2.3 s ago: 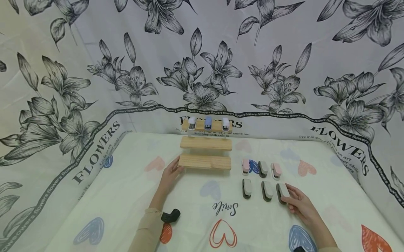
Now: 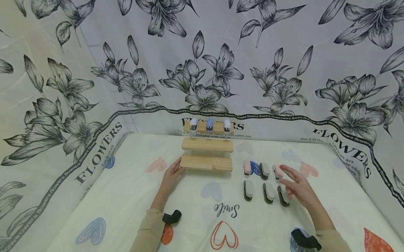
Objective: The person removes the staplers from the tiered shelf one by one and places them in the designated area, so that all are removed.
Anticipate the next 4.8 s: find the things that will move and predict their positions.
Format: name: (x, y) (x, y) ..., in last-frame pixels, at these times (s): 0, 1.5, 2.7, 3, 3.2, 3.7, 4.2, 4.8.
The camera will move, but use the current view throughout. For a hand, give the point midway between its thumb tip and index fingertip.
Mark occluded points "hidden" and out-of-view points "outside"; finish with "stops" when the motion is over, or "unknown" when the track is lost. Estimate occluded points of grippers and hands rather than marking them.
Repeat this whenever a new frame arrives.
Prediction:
white stapler: (227, 125) (227, 125) (227, 125) (227, 125) (227, 125) (226, 127) (225, 129) (228, 134)
right hand: (277, 172) (240, 130) (224, 127) (224, 124) (222, 124) (221, 126) (221, 129) (224, 132)

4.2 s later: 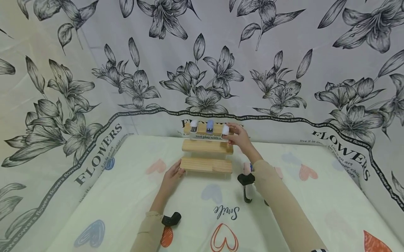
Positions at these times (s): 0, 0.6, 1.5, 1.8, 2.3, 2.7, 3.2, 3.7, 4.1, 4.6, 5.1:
white stapler: (225, 131) (228, 135) (234, 150) (237, 158) (239, 170) (242, 179) (248, 190) (250, 198) (252, 205) (252, 212) (251, 215)
right hand: (221, 130) (225, 134) (230, 149) (233, 157) (235, 170) (238, 179) (244, 190) (246, 199) (248, 205) (249, 213) (247, 216)

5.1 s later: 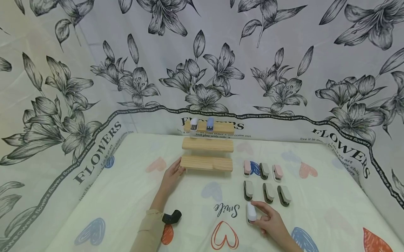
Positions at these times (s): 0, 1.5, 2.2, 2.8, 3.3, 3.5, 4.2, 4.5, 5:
right hand: (247, 214) (247, 212) (251, 193) (240, 165) (230, 147) (225, 144) (212, 129) (211, 128) (210, 124)

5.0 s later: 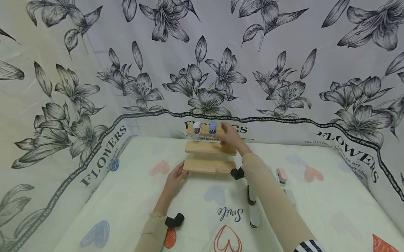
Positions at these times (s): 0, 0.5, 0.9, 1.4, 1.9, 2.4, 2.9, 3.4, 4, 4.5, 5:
blue stapler: (213, 127) (212, 128) (213, 130) (217, 135) (226, 146) (236, 159) (250, 176) (262, 191) (270, 207) (276, 216) (278, 219)
right hand: (213, 127) (207, 128) (207, 130) (212, 134) (222, 145) (232, 158) (247, 176) (258, 189) (265, 207) (272, 216) (274, 219)

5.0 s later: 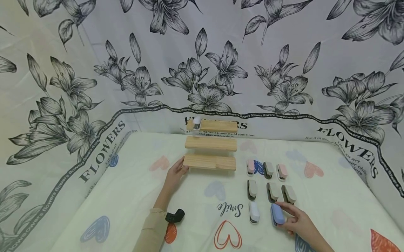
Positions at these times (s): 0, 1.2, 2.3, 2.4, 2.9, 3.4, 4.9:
right hand: (274, 215) (272, 218) (274, 192) (272, 186) (249, 157) (228, 138) (202, 121)

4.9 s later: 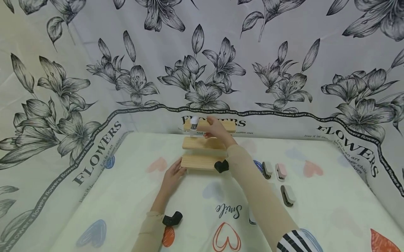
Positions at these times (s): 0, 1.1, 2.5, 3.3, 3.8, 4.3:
white stapler: (194, 123) (198, 128) (255, 171) (281, 208) (296, 221) (294, 220)
right hand: (199, 121) (192, 126) (251, 172) (276, 208) (291, 221) (290, 221)

